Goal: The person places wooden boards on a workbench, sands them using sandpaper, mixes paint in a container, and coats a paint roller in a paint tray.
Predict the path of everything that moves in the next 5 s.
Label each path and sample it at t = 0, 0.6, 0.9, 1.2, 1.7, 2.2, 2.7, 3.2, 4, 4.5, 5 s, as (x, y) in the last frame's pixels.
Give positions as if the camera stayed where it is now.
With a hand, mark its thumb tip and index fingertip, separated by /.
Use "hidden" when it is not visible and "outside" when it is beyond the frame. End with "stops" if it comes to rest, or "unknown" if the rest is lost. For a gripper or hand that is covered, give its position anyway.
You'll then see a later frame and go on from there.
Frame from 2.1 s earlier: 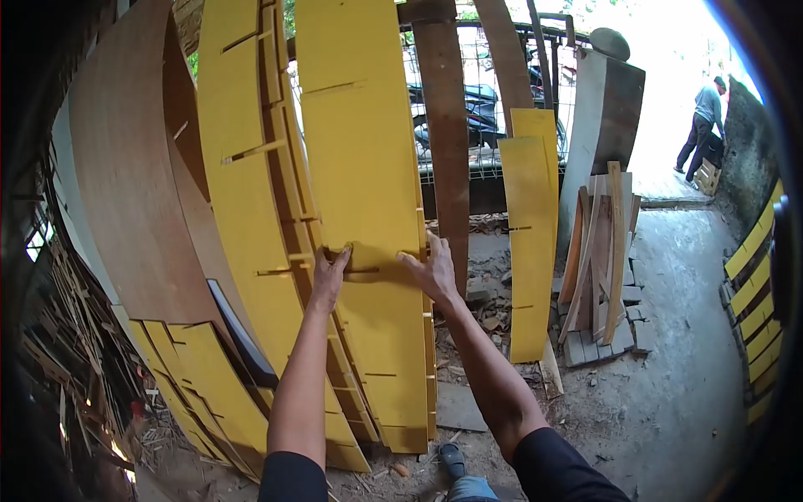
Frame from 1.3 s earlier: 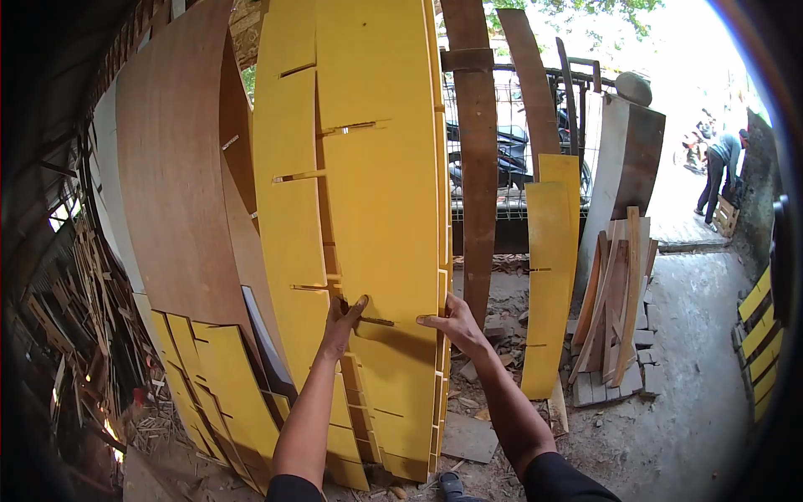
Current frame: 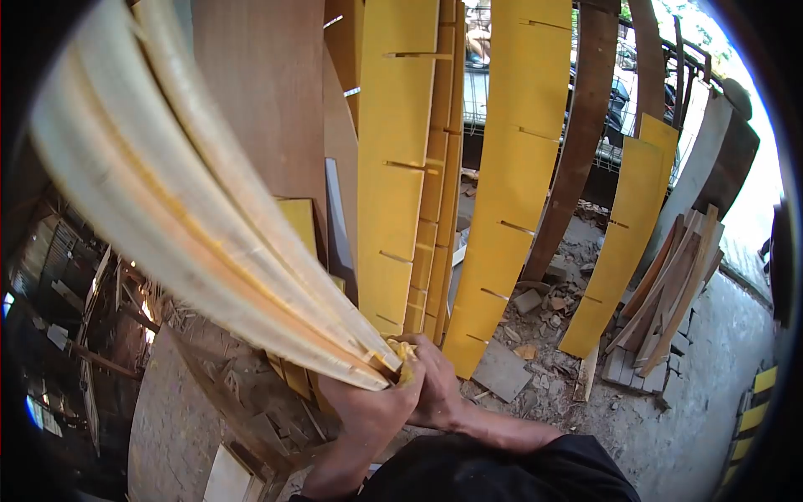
bunch of long slotted boards, yellow with pale wood backs: (282, 289) (222, 381) (211, 420) (221, 456) outside hidden outside outside hidden hidden outside
left hand: (404, 359)/(342, 333) (307, 433)/(304, 430) (320, 460)/(272, 461) (297, 493)/outside outside unknown
right hand: (384, 396)/(395, 347) (304, 360)/(290, 347) (306, 372)/(294, 373) (307, 381)/(300, 377) outside/(217, 478) outside outside outside outside outside outside

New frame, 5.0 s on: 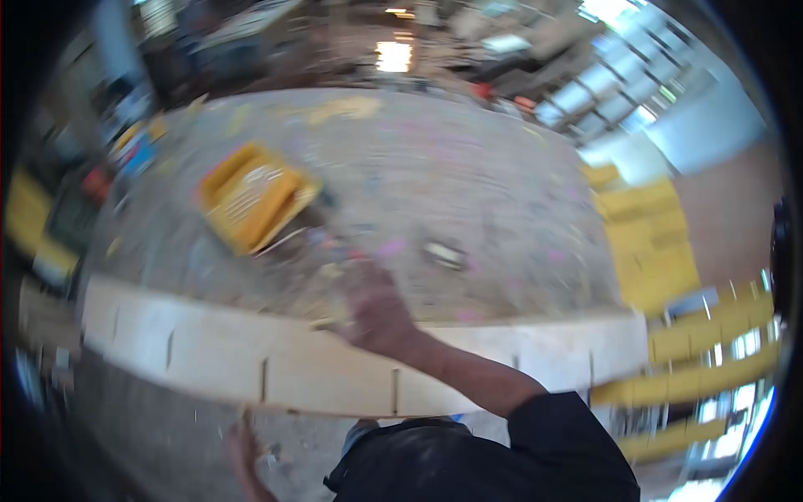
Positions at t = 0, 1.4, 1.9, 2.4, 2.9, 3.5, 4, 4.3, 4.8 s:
bunch of long slotted boards, yellow with pale wood backs: (358, 373) (541, 359) (554, 357) (341, 351) (341, 351) (186, 386) (192, 384) (200, 375) (517, 460)
left hand: (246, 415)/(252, 430) (542, 335)/(529, 320) (544, 325)/(529, 319) (537, 317)/(537, 289) (196, 416)/(189, 415) (176, 378)/(177, 373) (176, 368)/(170, 376) (191, 371)/(187, 367) (308, 357)/(267, 336)
right hand: (328, 328)/(336, 274) (577, 362)/(579, 379) (576, 357)/(594, 372) (579, 351)/(604, 352) (305, 341)/(296, 309) (183, 341)/(193, 319) (201, 337)/(202, 300) (197, 346)/(200, 314) outside

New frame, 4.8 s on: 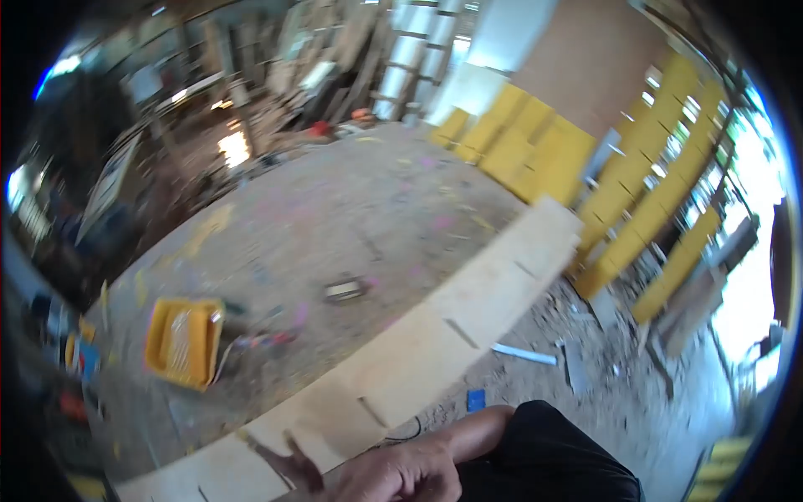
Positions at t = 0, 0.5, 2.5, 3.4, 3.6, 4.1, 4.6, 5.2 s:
bunch of long slotted boards, yellow with reddish wood backs: (659, 207) (659, 207) (659, 207) (682, 169) (683, 171) (682, 175) (676, 166) (683, 167)
left hand: (287, 433)/(250, 435) (467, 311)/(448, 295) (590, 208)/(577, 198) (663, 181)/(661, 179) (668, 174)/(662, 171) (677, 171)/(675, 172) (669, 170)/(667, 169) (681, 170)/(675, 163)
right hand: outside (703, 388)/(703, 386) (673, 189)/(681, 191) (682, 180)/(680, 182) (684, 182)/(682, 184) (685, 190)/(685, 191) (679, 197)/(681, 195) (685, 201)/(685, 200)

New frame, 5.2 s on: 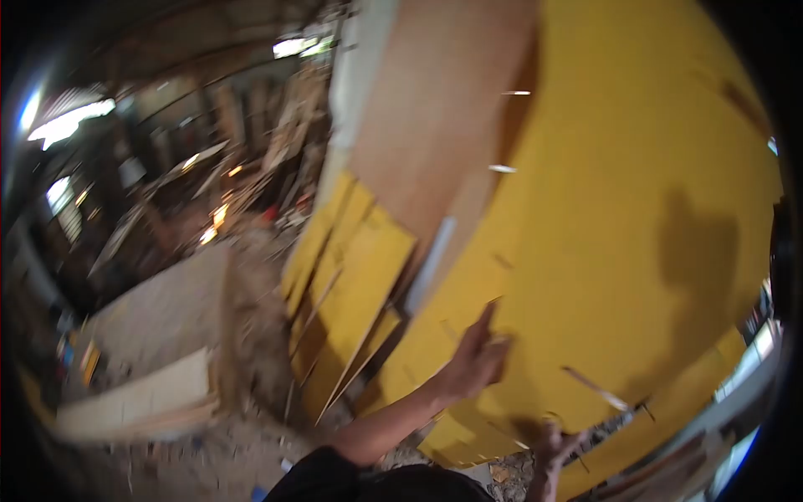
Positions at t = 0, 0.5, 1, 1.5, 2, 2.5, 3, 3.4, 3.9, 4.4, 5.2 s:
bunch of long slotted boards, yellow with reddish wood backs: (602, 289) (361, 294) (156, 325) (137, 321) (118, 339) (90, 385) (80, 386) (74, 389) (73, 398) (73, 397) (86, 406)
left hand: (502, 338)/(500, 304) (283, 356)/(300, 298) (144, 374)/(152, 359) (120, 362)/(132, 357) (102, 366)/(111, 363) (83, 407)/(92, 400) (82, 403)/(87, 391) (77, 404)/(81, 391) (77, 409)/(83, 399) (73, 415)/(80, 418) (67, 410)/(68, 412)
right hand: (549, 417)/(565, 405) (463, 418)/(493, 388) (249, 415)/(270, 386) (210, 367)/(204, 337) (191, 387)/(192, 365) (145, 423)/(141, 406) (101, 393)/(97, 375) (84, 387)/(82, 367) (79, 390)/(81, 377) (86, 395)/(85, 383) (84, 408)/(83, 405)

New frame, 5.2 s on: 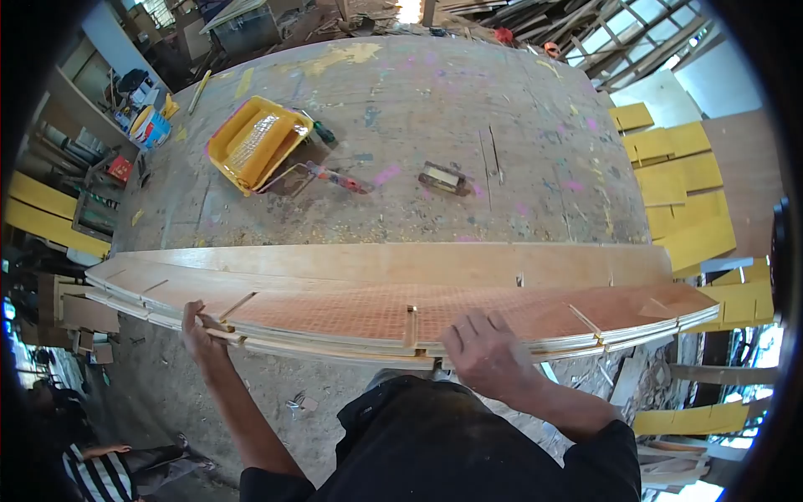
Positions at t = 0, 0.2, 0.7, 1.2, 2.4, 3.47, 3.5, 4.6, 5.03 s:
bunch of long slotted boards, yellow with reddish wood backs: (401, 314) (411, 325) (406, 351) (339, 348) (284, 322) (304, 300) (302, 299) (433, 292) (472, 294)
left hand: (196, 300)/(194, 300) (197, 315)/(197, 318) (221, 364)/(223, 350) (228, 359)/(235, 344) (226, 348)/(225, 339) (233, 317)/(246, 328) (230, 316)/(245, 328) (323, 237)/(299, 204) (455, 250)/(440, 242)
right hand: (460, 349)/(462, 340) (469, 374)/(470, 357) (462, 404)/(457, 381) (456, 392)/(443, 373) (457, 300)/(475, 282) (461, 254)/(481, 245) (460, 254)/(478, 242) (547, 297)/(580, 290) (576, 302)/(587, 321)

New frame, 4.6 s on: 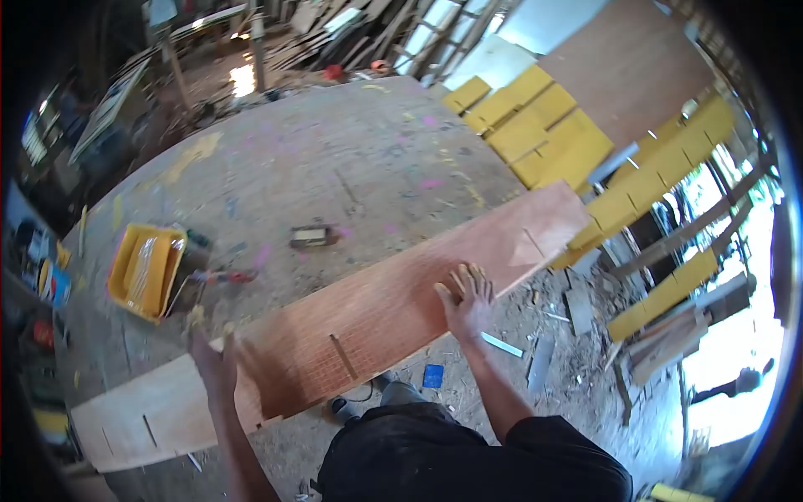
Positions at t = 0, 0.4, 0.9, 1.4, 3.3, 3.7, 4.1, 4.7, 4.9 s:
bunch of long slotted boards, yellow with reddish wood backs: (339, 336) (410, 319) (434, 313) (507, 310) hidden hidden hidden hidden (687, 162)
bunch of long slotted yellow boards with plain wood backs: (652, 173) (652, 173) (652, 173) (652, 173) (652, 173) (666, 167) (670, 163) (666, 132) (661, 129)
left hand: (230, 333)/(200, 314) (343, 293)/(329, 293) (344, 289)/(330, 293) (422, 274)/(412, 258) unknown
right hand: (442, 290)/(468, 268) (472, 279)/(494, 288) (471, 288)/(485, 296) (479, 297)/(495, 300) unknown

